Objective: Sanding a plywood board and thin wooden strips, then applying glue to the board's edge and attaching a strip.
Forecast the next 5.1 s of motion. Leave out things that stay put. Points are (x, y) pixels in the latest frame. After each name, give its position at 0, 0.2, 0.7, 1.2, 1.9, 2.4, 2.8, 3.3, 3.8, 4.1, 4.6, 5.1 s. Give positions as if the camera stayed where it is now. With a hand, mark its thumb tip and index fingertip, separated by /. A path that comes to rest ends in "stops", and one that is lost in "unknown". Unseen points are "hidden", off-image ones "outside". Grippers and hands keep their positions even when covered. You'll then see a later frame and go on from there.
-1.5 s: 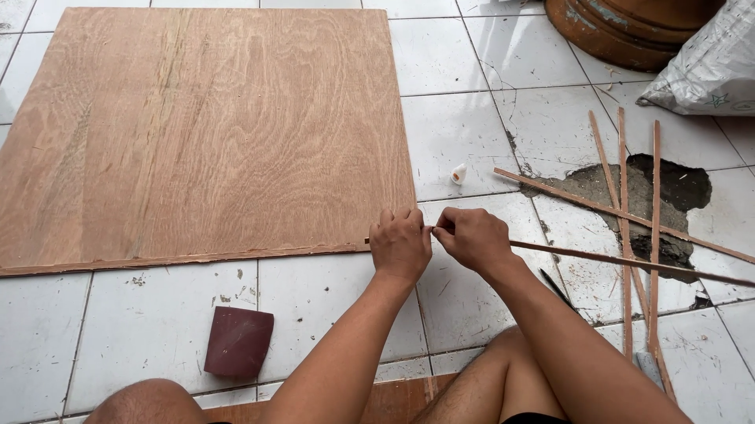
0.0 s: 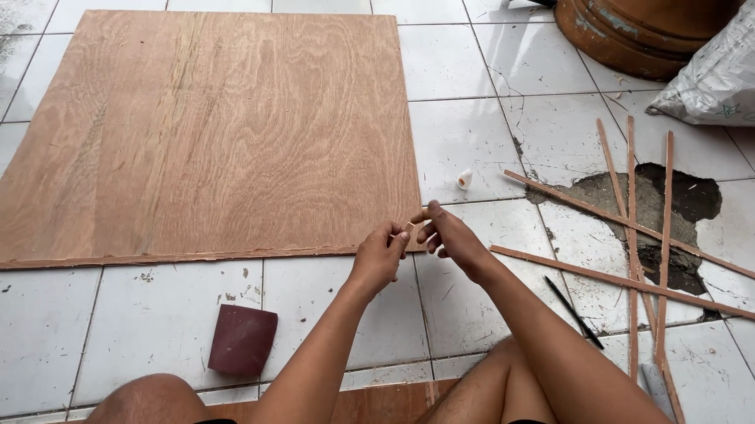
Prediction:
short thin wooden strip: (408, 228) (408, 233) (399, 250) stops
left hand: (399, 238)/(405, 243) (376, 247)/(376, 260) (400, 294)/(390, 264) (400, 292)/(374, 265) (399, 294)/(376, 255) (401, 294)/(379, 255) (400, 296)/(386, 256) (398, 297)/(385, 257) (397, 297)/(394, 252) (396, 294)/(398, 250) stops
right hand: (426, 213)/(423, 228) (430, 214)/(428, 230) (423, 235)/(427, 245) (417, 239)/(422, 243) (410, 253)/(409, 250) (405, 259)/(403, 253) (404, 260)/(399, 253) (421, 262)/(407, 253) (425, 262)/(414, 255) (439, 257)/(427, 247) (427, 260)/(422, 250) (438, 255)/(429, 245)

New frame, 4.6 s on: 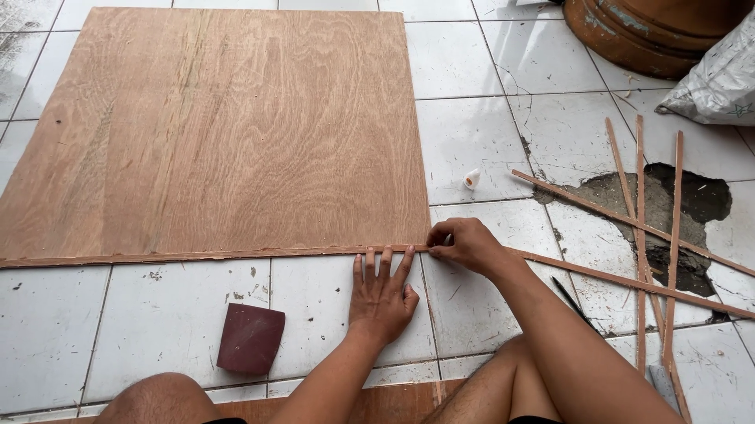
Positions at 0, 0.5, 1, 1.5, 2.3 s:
small white glue bottle: (471, 179) (471, 179) (471, 179) (472, 156) (384, 217)
right hand: (435, 254)/(430, 245) (446, 250)/(438, 239) (457, 226)/(459, 222) (462, 168)/(469, 167) (401, 235)/(389, 225)

